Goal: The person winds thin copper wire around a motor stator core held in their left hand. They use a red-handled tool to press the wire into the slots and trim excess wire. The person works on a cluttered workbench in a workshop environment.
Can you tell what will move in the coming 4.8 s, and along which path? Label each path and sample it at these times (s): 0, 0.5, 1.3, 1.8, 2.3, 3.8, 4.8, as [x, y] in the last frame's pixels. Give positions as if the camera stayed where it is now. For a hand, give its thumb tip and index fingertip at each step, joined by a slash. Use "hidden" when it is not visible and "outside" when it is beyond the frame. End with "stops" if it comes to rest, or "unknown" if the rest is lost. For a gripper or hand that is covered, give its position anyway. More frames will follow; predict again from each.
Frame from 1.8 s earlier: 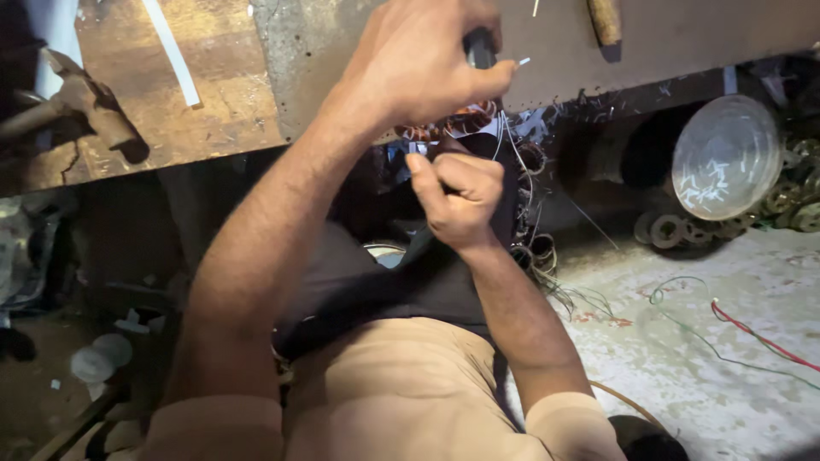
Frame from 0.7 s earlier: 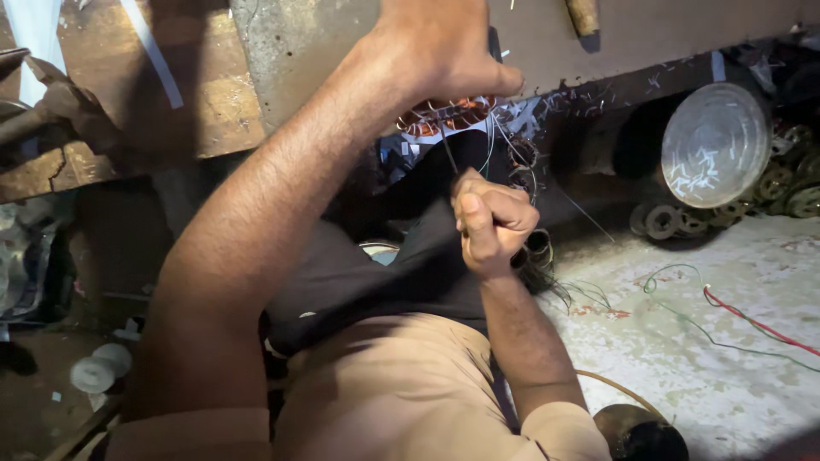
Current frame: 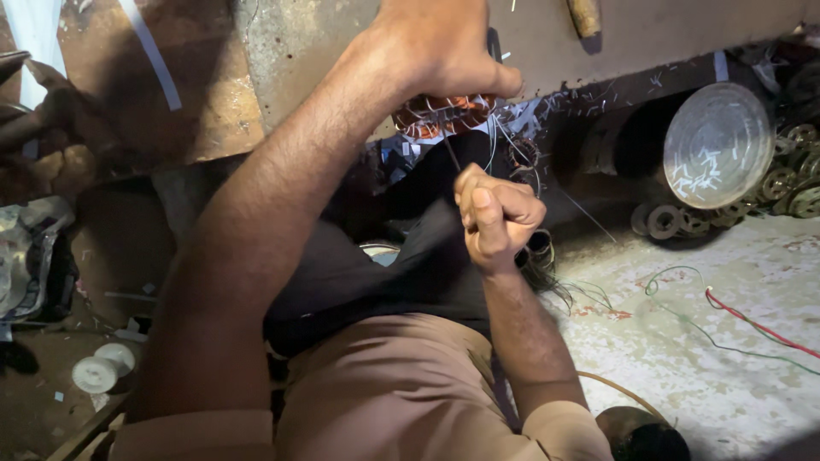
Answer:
motor stator with copper windings: [448, 85] [452, 85] [452, 84] [450, 83] [455, 88] [398, 66] [393, 74]
screwdriver-like tool with thin metal shaft: [460, 172] [464, 176] [466, 174] [467, 173] [468, 176] hidden [414, 164]
left hand: [509, 86]/[461, 48] [514, 89]/[464, 49] [511, 84]/[466, 49] [515, 90]/[463, 60] [514, 95]/[463, 69] [432, 39]/outside [405, 53]/[401, 20]
right hand: [484, 190]/[476, 224] [508, 182]/[493, 224] [412, 145]/[440, 182] [485, 187]/[483, 225] [470, 196]/[483, 230] [468, 181]/[464, 232] [453, 176]/[446, 216]

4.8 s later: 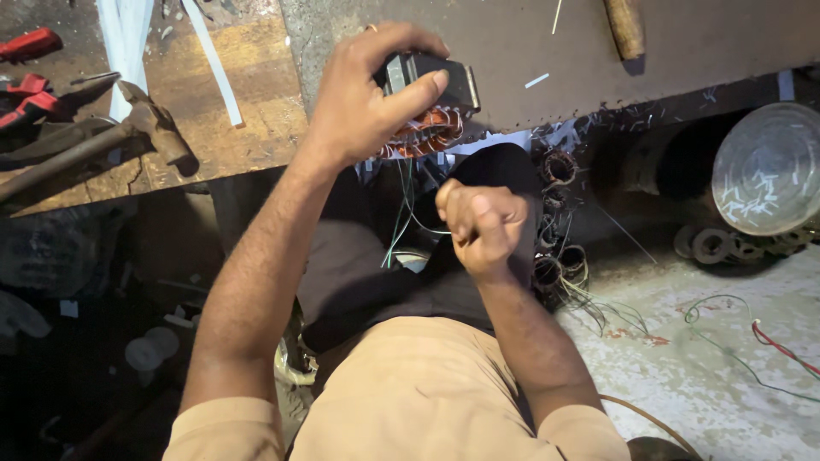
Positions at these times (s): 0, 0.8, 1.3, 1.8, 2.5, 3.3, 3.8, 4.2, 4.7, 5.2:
motor stator with copper windings: [425, 102] [428, 101] [433, 101] [436, 102] [437, 97] [440, 97] [442, 100] [448, 104] stops
screwdriver-like tool with thin metal shaft: [441, 187] [441, 188] [442, 188] [445, 188] [450, 188] [440, 182] [458, 191] stops
left hand: [437, 85]/[435, 52] [452, 83]/[441, 54] [458, 81]/[448, 56] [453, 82]/[450, 51] [464, 81]/[456, 58] [479, 79]/[463, 52] [476, 88]/[462, 60] [494, 94]/[475, 60] [488, 91]/[472, 58] [504, 93]/[484, 52]
right hand: [478, 200]/[470, 238] [430, 211]/[442, 241] [458, 211]/[461, 244] [404, 167]/[427, 204] [468, 210]/[473, 245] [419, 215]/[447, 240] [483, 205]/[477, 241] [408, 179]/[444, 212] [398, 170]/[422, 202] [470, 200]/[475, 236]

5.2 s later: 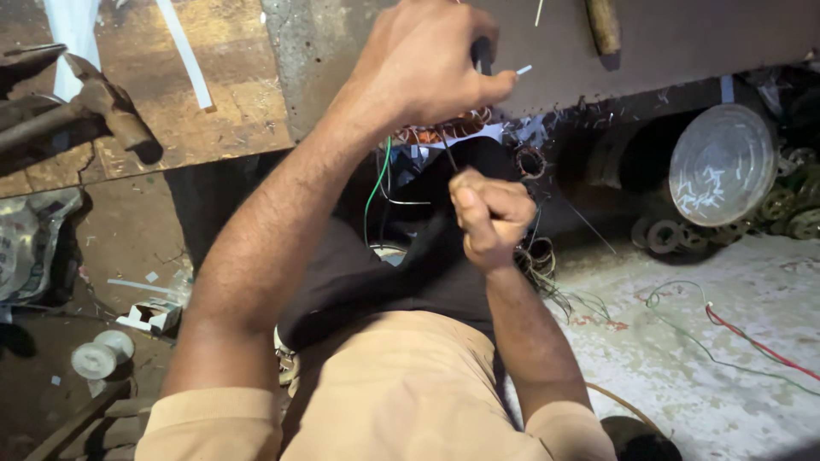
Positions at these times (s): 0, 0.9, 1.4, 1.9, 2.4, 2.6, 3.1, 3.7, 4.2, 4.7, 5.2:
motor stator with copper windings: [446, 92] [451, 98] [452, 99] [454, 96] [455, 100] [453, 95] [444, 93] [443, 91] [441, 86] [431, 83] [421, 82]
screwdriver-like tool with thin metal shaft: [456, 172] [450, 168] hidden hidden hidden hidden hidden [444, 150] [445, 163] [427, 169] [420, 171]
left hand: [504, 81]/[483, 40] [502, 95]/[480, 67] [502, 89]/[481, 65] [504, 97]/[487, 71] [503, 107]/[490, 72] [504, 97]/[490, 65] [495, 89]/[481, 65] [494, 76]/[475, 49] [484, 68]/[472, 38] [462, 60]/[455, 38] [450, 47]/[445, 25]
right hand: [469, 187]/[471, 224] [415, 182]/[455, 216] [408, 157]/[432, 189] [402, 167]/[428, 190] [377, 201]/[415, 204] [378, 183]/[419, 202] [394, 172]/[435, 204] [395, 186]/[443, 214] [400, 206]/[446, 230] [406, 203]/[433, 231] [382, 182]/[419, 215]

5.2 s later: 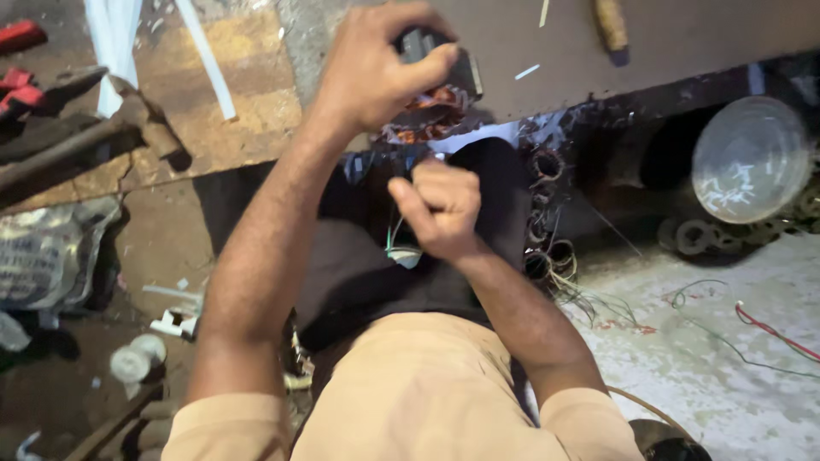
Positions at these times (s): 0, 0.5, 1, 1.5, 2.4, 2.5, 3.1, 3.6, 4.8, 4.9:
motor stator with copper windings: [427, 90] [424, 87] [429, 92] [423, 91] [424, 78] [423, 78] [426, 75] [429, 79] [457, 68] [465, 72]
screwdriver-like tool with thin metal shaft: [428, 175] [421, 178] hidden hidden [423, 167] [429, 181] [424, 154] hidden [469, 141] [472, 144]
left hand: [453, 55]/[447, 34] [439, 55]/[439, 32] [442, 75]/[440, 46] [444, 66]/[441, 42] [438, 48]/[433, 34] [438, 44]/[434, 29] [426, 57]/[431, 30] [426, 60]/[432, 29] [500, 33]/[488, 19] [505, 44]/[491, 27]
right hand: [392, 187]/[429, 218] [407, 216]/[434, 240] [384, 176]/[419, 208] [382, 177]/[412, 200] [390, 232]/[440, 239] [405, 247]/[451, 254] [419, 198]/[447, 217] [370, 161]/[408, 188] [434, 196]/[473, 214] [439, 194]/[477, 214]

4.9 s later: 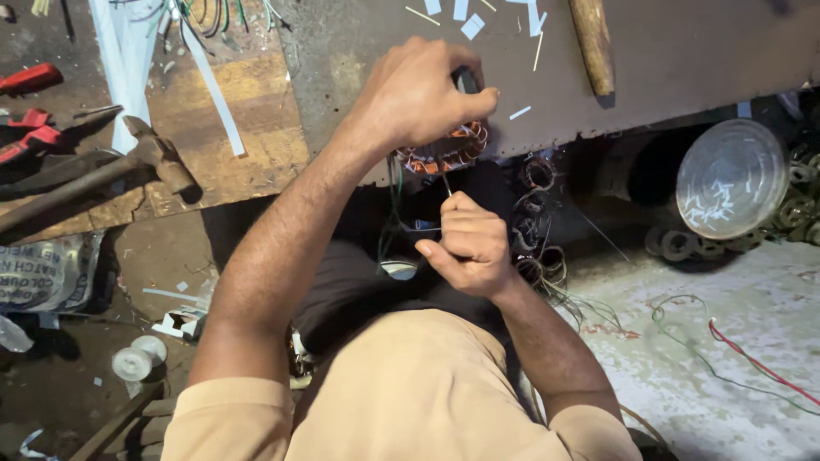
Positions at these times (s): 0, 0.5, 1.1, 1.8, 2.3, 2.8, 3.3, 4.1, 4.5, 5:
screwdriver-like tool with thin metal shaft: [451, 195] [445, 180] [474, 231] [462, 210] [444, 192] [448, 193] [452, 194] [447, 185] [454, 193] [448, 169]
left hand: [482, 102]/[471, 80] [497, 115]/[479, 91] [487, 166]/[475, 85] [470, 56]/[461, 52] [454, 54]/[459, 52] [467, 68]/[470, 64] [475, 69]/[476, 59] [477, 67]/[479, 56] [482, 70]/[483, 58] [497, 81]/[494, 63]
right hand: [419, 242]/[456, 260] [413, 215]/[453, 237] [447, 274]/[479, 294] [433, 261]/[470, 278] [422, 230]/[461, 250] [388, 200]/[430, 221] [416, 239]/[459, 259] [404, 226]/[445, 246] [421, 237]/[458, 257] [405, 209]/[449, 230]

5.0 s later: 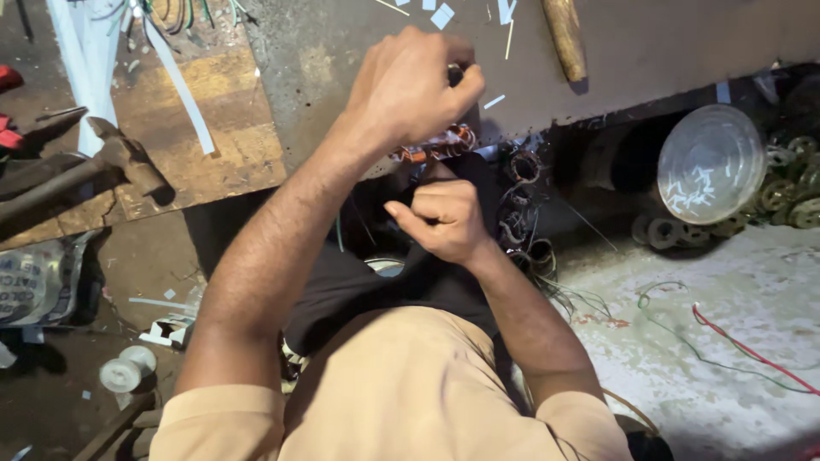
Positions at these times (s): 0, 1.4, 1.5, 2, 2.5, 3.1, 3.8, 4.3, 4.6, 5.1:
motor stator with copper windings: [436, 113] [448, 114] [446, 118] [449, 112] [451, 110] [455, 110] [451, 101] [451, 107] [451, 109] [456, 113]
screwdriver-like tool with thin metal shaft: [430, 163] hidden hidden [443, 181] [456, 184] hidden hidden [448, 195] [445, 184] hidden
left hand: [474, 72]/[472, 55] [499, 81]/[480, 79] [497, 82]/[484, 75] [508, 86]/[472, 87] [506, 81]/[478, 84] [514, 83]/[477, 85] [461, 74]/[463, 44] [481, 64]/[471, 55] [488, 70]/[475, 61] [494, 79]/[477, 61]
right hand: [389, 204]/[434, 223] [399, 204]/[439, 223] [401, 198]/[438, 217] [404, 225]/[436, 243] [432, 224]/[471, 245] [405, 199]/[440, 217] [400, 179]/[433, 204] [415, 241]/[454, 260] [420, 227]/[458, 248] [402, 192]/[436, 217]

